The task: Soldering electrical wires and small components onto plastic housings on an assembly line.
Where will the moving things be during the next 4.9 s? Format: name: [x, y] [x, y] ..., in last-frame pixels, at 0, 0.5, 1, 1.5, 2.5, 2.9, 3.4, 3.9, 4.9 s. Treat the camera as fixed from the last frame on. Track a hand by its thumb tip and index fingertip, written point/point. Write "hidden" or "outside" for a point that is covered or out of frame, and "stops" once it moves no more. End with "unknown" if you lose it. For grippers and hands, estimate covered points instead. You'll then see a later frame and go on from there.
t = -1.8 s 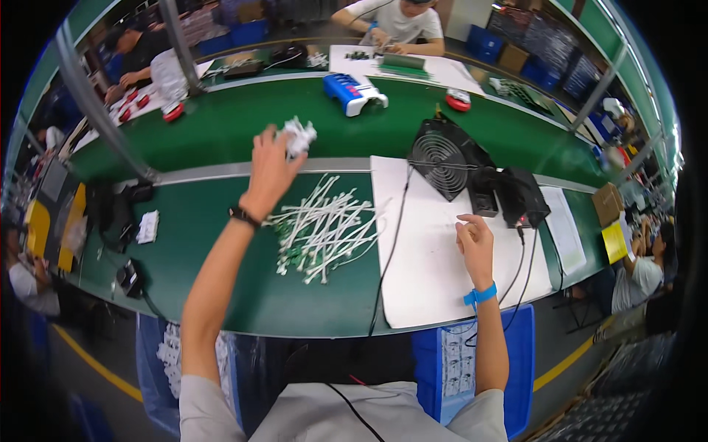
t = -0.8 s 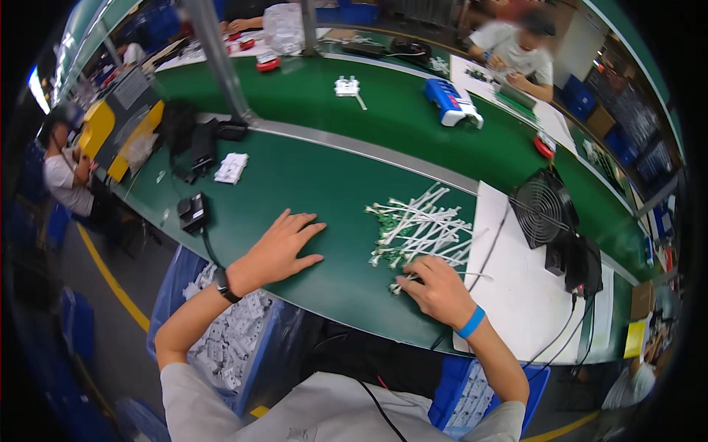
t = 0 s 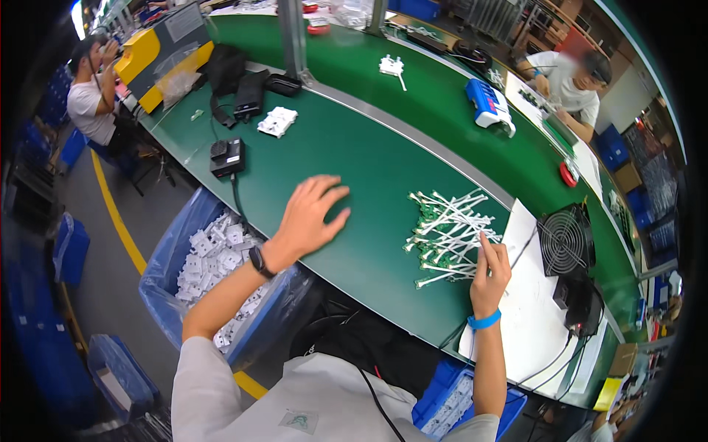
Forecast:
white plastic housing: [278, 122] [351, 158] [360, 175] [361, 182] [442, 255] [430, 268] [441, 307] [485, 294] [514, 313]
white wire with small green circuit board: [487, 243] [491, 247] [487, 255] [481, 255] [467, 259] [458, 267] [470, 340] [498, 304] [516, 317]
left hand: [341, 212]/[343, 187] [347, 169]/[340, 136] [340, 209]/[361, 187] [375, 196]/[347, 165] [426, 280]/[444, 217] [411, 290]/[443, 246] [435, 335]/[457, 273] [487, 301]/[492, 285] [511, 318]/[522, 301]
right hand: [482, 252]/[481, 233] [484, 252]/[488, 240] [480, 253]/[485, 239] [474, 255]/[479, 243] [460, 263]/[469, 249] [448, 274]/[453, 259] [455, 310]/[455, 302] [503, 320]/[505, 305] [581, 275]/[580, 286]

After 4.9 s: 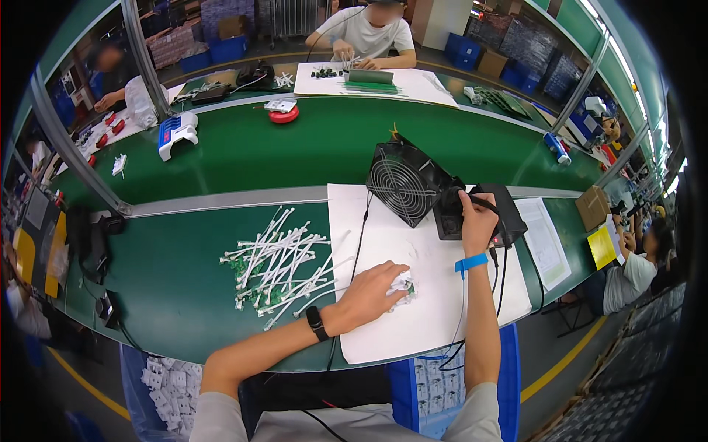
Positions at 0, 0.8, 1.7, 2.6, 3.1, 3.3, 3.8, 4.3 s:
white plastic housing: [400, 286] [399, 276] [393, 275] stops
white wire with small green circuit board: [408, 287] [407, 274] [402, 275] stops
black soldering iron: [478, 201] [491, 211] [458, 268] [457, 270] [462, 274] stops
left hand: [402, 292]/[404, 268] [402, 278]/[401, 250] [388, 294]/[401, 272] [387, 293]/[399, 273] [387, 294]/[400, 270] [383, 292]/[399, 271] [380, 292]/[396, 271] [376, 293]/[398, 271]
right hand: [462, 192]/[471, 201] [481, 196]/[484, 204] [462, 258]/[467, 266] [455, 265]/[464, 271] [462, 269]/[470, 276] stops

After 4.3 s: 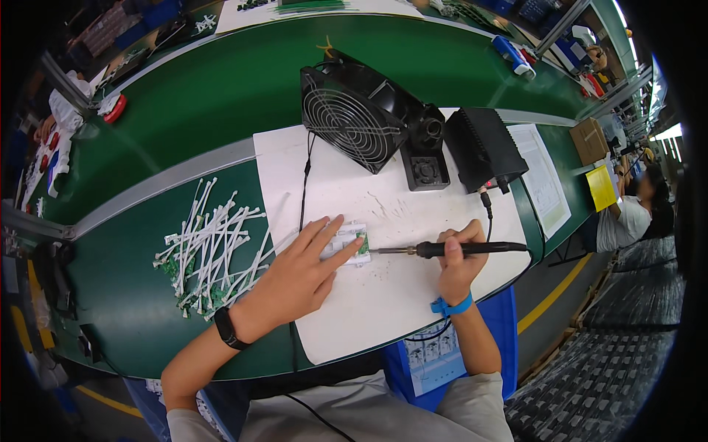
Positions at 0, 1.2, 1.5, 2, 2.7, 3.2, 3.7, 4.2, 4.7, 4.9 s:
white plastic housing: [351, 244] [378, 220] [375, 220] [374, 219] [376, 221] [379, 218] [385, 214] [394, 204] [398, 197] [279, 142]
white wire with small green circuit board: [362, 243] [383, 203] [380, 203] [380, 202] [382, 203] [383, 203] [389, 201] [397, 197] [238, 158] [191, 149]
black soldering iron: [442, 250] [425, 232] [426, 233] [442, 238] [440, 236] [486, 206] [460, 138] [472, 132] [462, 143] [462, 143]
left hand: [335, 272]/[358, 242] [363, 261]/[361, 233] [363, 261]/[362, 233] [363, 262]/[362, 234] [363, 263]/[363, 233] [364, 262]/[363, 232] [368, 260]/[365, 231] [373, 254]/[369, 227] [363, 261]/[361, 224] [237, 216]/[228, 188]
right hand: [446, 234]/[456, 242] [422, 225]/[437, 230] [424, 227]/[438, 231] [443, 228]/[453, 233] [444, 224]/[455, 232] [499, 197]/[502, 206] [442, 120]/[452, 125] [451, 126]/[459, 129] [454, 168]/[465, 148] [442, 236]/[446, 214]

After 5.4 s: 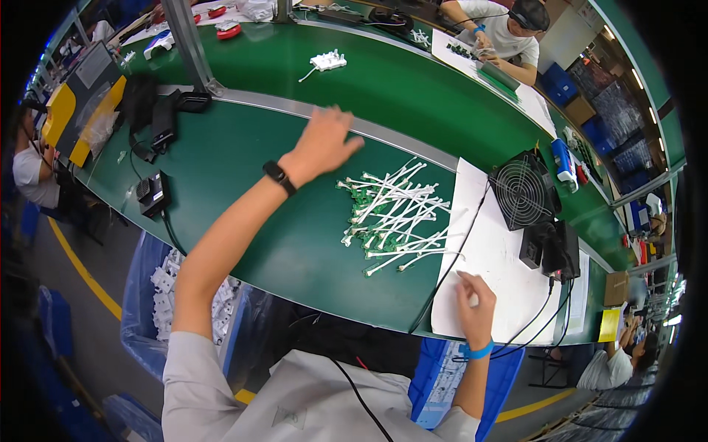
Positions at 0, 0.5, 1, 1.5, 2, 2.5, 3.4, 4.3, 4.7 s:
pile of white wires with green circuit boards: [393, 214] [386, 215] [392, 192] [391, 199] stops
left hand: [356, 145]/[346, 115] [386, 213]/[381, 169] [154, 300]/[154, 297] [201, 329]/[176, 337] [176, 315]/[163, 332] [171, 311]/[167, 320] [180, 304]/[177, 309] stops
right hand: [458, 290]/[460, 272] [401, 230]/[390, 177] [419, 208]/[422, 172] [243, 340]/[228, 321] [224, 286]/[224, 273] [207, 260]/[209, 242] [222, 252]/[232, 236] [226, 256]/[233, 239] [227, 256]/[235, 241]

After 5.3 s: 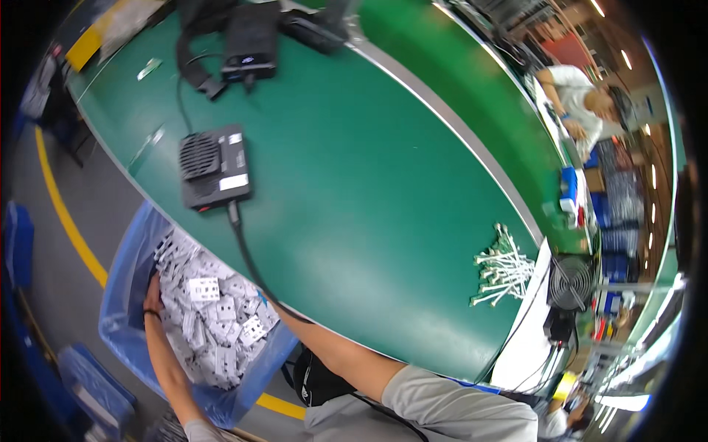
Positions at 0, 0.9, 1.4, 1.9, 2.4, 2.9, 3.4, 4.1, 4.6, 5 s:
large bunch of white plastic housings: hidden hidden [211, 262] [210, 267] [213, 275] [226, 300] [222, 294] [209, 285] [170, 296] [145, 310]
left hand: [155, 269]/[168, 272] [158, 278]/[167, 268] [172, 252]/[183, 255] [184, 258]/[195, 258] [189, 276]/[187, 261] [205, 314]/[197, 303] [207, 302]/[200, 290] [196, 307]/[181, 283] [141, 326]/[145, 304] [122, 353]/[119, 321]
right hand: [247, 260]/[254, 245] [254, 255]/[261, 247] [237, 233]/[248, 226] [219, 235]/[224, 234] [213, 248]/[232, 239] [227, 280]/[257, 244] [224, 279]/[244, 243] [215, 274]/[227, 246] [162, 277]/[171, 238] [133, 297]/[136, 238]

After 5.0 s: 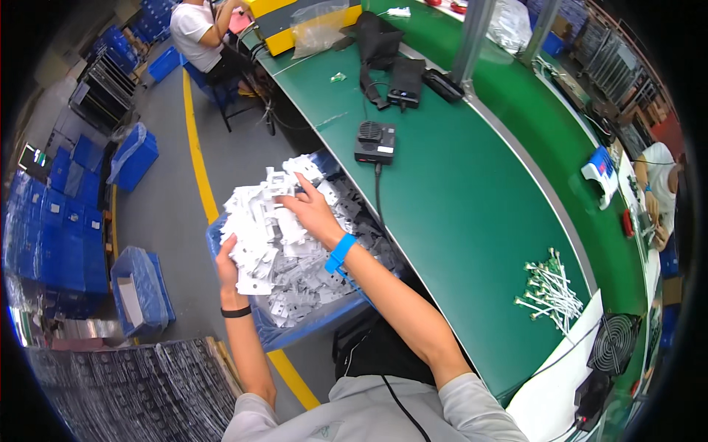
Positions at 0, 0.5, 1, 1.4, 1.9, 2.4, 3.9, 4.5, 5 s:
large bunch of white plastic housings: [268, 223] [328, 170] [459, 162] [464, 162] [484, 167] stops
small bunch of white plastic housings: hidden hidden hidden hidden hidden hidden [321, 281] [329, 261] [409, 204]
left hand: [230, 235]/[242, 218] [269, 177]/[291, 157] [452, 147]/[450, 125] [443, 135]/[423, 116] [298, 216]/[287, 222] [314, 271]/[300, 262] [302, 285]/[286, 277] [301, 289]/[288, 284] [314, 295]/[296, 273]
right hand: [277, 198]/[293, 173] [369, 135]/[384, 102] [495, 159]/[520, 159] [500, 167]/[541, 160] [321, 248]/[332, 242] [314, 261]/[347, 253] [312, 275]/[325, 267] [321, 252]/[332, 249] [426, 186]/[425, 172]

